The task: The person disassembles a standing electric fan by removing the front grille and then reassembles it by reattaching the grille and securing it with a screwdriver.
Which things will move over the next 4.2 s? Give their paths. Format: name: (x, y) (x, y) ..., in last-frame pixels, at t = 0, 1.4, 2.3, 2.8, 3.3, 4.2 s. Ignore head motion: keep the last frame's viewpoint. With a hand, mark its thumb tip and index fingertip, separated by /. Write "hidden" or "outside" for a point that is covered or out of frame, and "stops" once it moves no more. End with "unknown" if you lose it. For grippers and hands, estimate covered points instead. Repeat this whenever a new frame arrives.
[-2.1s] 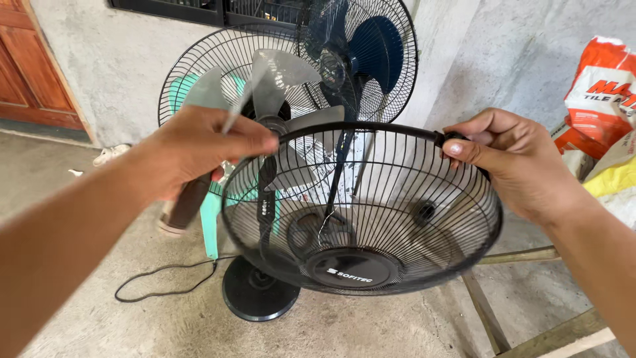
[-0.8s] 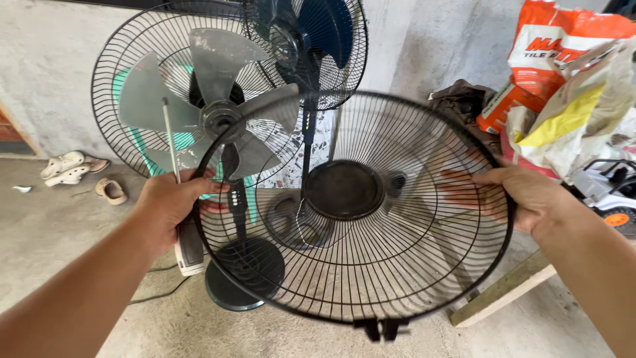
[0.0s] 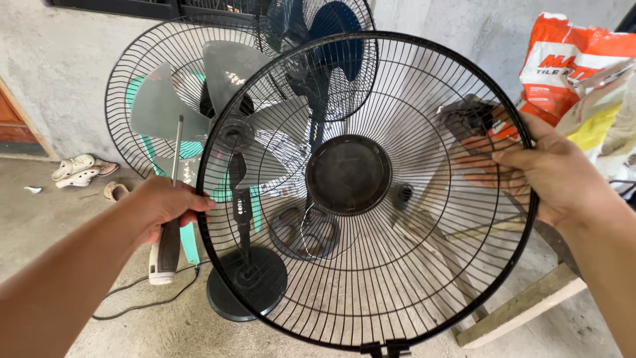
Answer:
black wire front fan grille: (353, 179) (370, 177) (369, 145) (372, 153) (368, 158) (367, 170)
screwdriver with gray handle: (172, 199) (175, 236) (240, 268) (202, 214) (194, 209) (164, 187)
left hand: (213, 205)/(207, 209) (225, 220)/(218, 209) (267, 242)/(267, 244) (235, 193)/(233, 194) (233, 206)/(228, 206) (209, 182)/(208, 187)
right hand: (499, 155)/(489, 117) (514, 156)/(503, 128) (496, 192)/(515, 154) (490, 220)/(509, 184) (489, 219)/(509, 183) (506, 214)/(515, 181)

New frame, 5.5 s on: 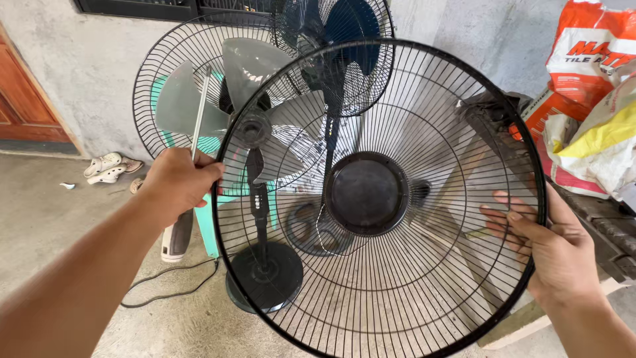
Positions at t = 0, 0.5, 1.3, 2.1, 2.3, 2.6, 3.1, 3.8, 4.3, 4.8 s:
black wire front fan grille: (370, 195) (367, 189) (356, 237) (339, 253) (342, 251) (350, 239) (342, 203) (298, 284) (365, 253) (414, 266)
screwdriver with gray handle: (190, 169) (186, 166) (205, 156) (244, 119) (233, 118) (213, 115) (285, 79) (286, 197) (313, 201) (404, 184)
left hand: (223, 167)/(220, 181) (219, 165)/(212, 173) (228, 163)/(219, 163) (257, 139)/(248, 137) (251, 141)/(242, 139) (249, 136)/(243, 140) (316, 134)/(305, 123) (332, 221)/(302, 224) (364, 204)/(337, 185) (460, 198)/(432, 174)
right hand: (513, 217)/(517, 179) (518, 213)/(524, 171) (502, 225)/(500, 185) (469, 206)/(460, 174) (470, 199)/(458, 168) (473, 177)/(459, 144) (455, 201)/(469, 201) (335, 196)/(330, 201) (389, 174)/(378, 170) (480, 164)/(471, 162)

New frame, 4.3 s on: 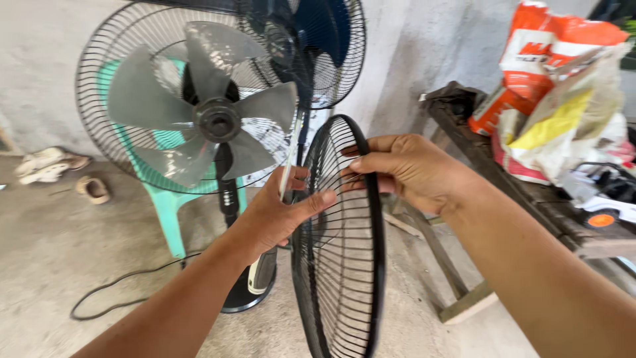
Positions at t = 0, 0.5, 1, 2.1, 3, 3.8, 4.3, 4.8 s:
black wire front fan grille: (336, 244) (383, 254) (346, 294) (270, 199) (263, 183) (270, 190) (287, 214) (241, 239)
screwdriver with gray handle: (281, 194) (372, 172) (402, 180) (184, 29) outside (372, 172) (319, 25) (249, 74)
left hand: (333, 194)/(306, 176) (425, 185)/(398, 162) (417, 207)/(389, 176) (274, 16)/(267, 28) (265, 45)/(234, 23) (383, 179)/(377, 148) (332, 70)/(311, 56) (263, 101)/(249, 108)
right hand: (357, 163)/(346, 159) (443, 151)/(435, 148) (396, 162)/(392, 167) (407, 181)/(397, 171) (393, 196)/(390, 188) (425, 181)/(423, 174) (381, 114)/(376, 115) (316, 126)/(314, 136)

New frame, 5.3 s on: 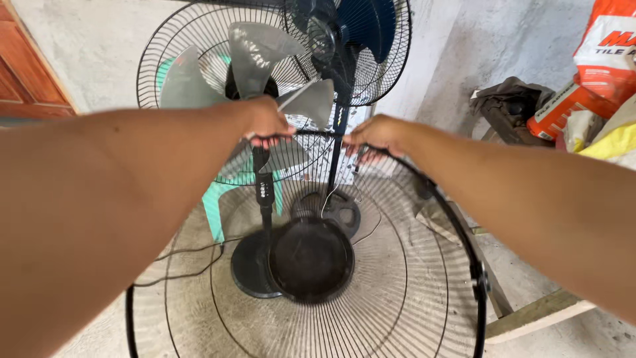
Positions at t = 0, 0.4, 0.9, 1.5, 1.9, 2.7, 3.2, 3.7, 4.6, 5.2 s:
black wire front fan grille: (311, 261) (311, 293) (312, 302) (305, 309) (302, 304) (300, 287) (296, 294) (298, 294) (292, 269) (290, 267)
screwdriver with gray handle: (283, 104) (291, 146) (298, 147) (299, 148) (296, 143) (269, 131) (266, 136) (278, 130) (311, 98) (309, 95)
left hand: (296, 130)/(286, 141) (297, 168)/(290, 174) (310, 172)/(302, 172) (311, 174)/(303, 171) (311, 171)/(301, 166) (298, 155)/(284, 158) (294, 159)/(283, 160) (306, 157)/(293, 157) (315, 138)/(301, 135) (314, 136)/(298, 132)
right hand: (342, 139)/(344, 150) (344, 179)/(341, 177) (341, 185)/(341, 180) (340, 190)/(338, 184) (337, 188)/(335, 181) (343, 173)/(337, 170) (364, 181)/(359, 181) (383, 193)/(373, 193) (411, 231)/(405, 221) (422, 259)/(412, 247)

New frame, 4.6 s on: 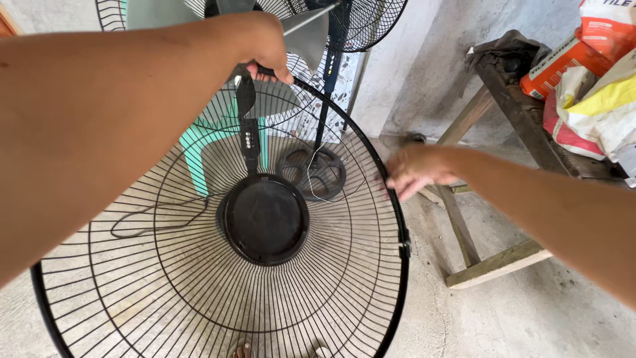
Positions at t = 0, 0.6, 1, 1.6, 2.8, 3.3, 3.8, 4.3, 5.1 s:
black wire front fan grille: (264, 220) (262, 218) (262, 215) (277, 211) (309, 192) (309, 186) (312, 179) (319, 172) (316, 161)
screwdriver with gray handle: (284, 33) (282, 28) (282, 24) (274, 25) (246, 14) outside outside outside outside
left hand: (290, 81)/(274, 77) (288, 78)/(270, 73) (289, 74)/(271, 68) (285, 70)/(263, 69) (283, 47)/(265, 53) (286, 39)/(265, 37) (304, 20)/(293, 27) (317, 5)/(297, 8) outside
right hand: (386, 182)/(381, 174) (395, 210)/(387, 199) (398, 208)/(393, 199) (406, 170)/(402, 176) (423, 100)/(419, 103) (415, 74)/(411, 80) (400, 55)/(402, 54) (383, 22)/(381, 22) outside

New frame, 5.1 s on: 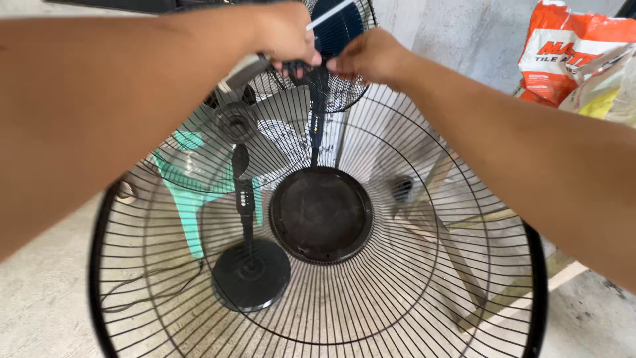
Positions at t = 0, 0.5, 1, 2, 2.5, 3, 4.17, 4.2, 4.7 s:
black wire front fan grille: (320, 215) (318, 238) (323, 236) (315, 230) (347, 231) (335, 234) (346, 223) (346, 222) (369, 221)
screwdriver with gray handle: (296, 34) (302, 74) (226, 88) (212, 50) (181, 89) (167, 103) (152, 133) (151, 132) (140, 183)
left hand: (317, 62)/(305, 66) (309, 103)/(299, 105) (252, 114)/(242, 115) (251, 79)/(237, 80) (217, 129)/(213, 127) (220, 121)/(204, 126) (193, 155)/(192, 158) (193, 155)/(192, 158) (188, 195)/(195, 194)
right hand: (334, 70)/(339, 69) (327, 107)/(332, 105) (332, 104)/(336, 104) (257, 98)/(271, 95) (286, 113)/(306, 109) (286, 112)/(305, 106) (297, 108)/(317, 100) (297, 107)/(317, 98) (320, 111)/(342, 104)

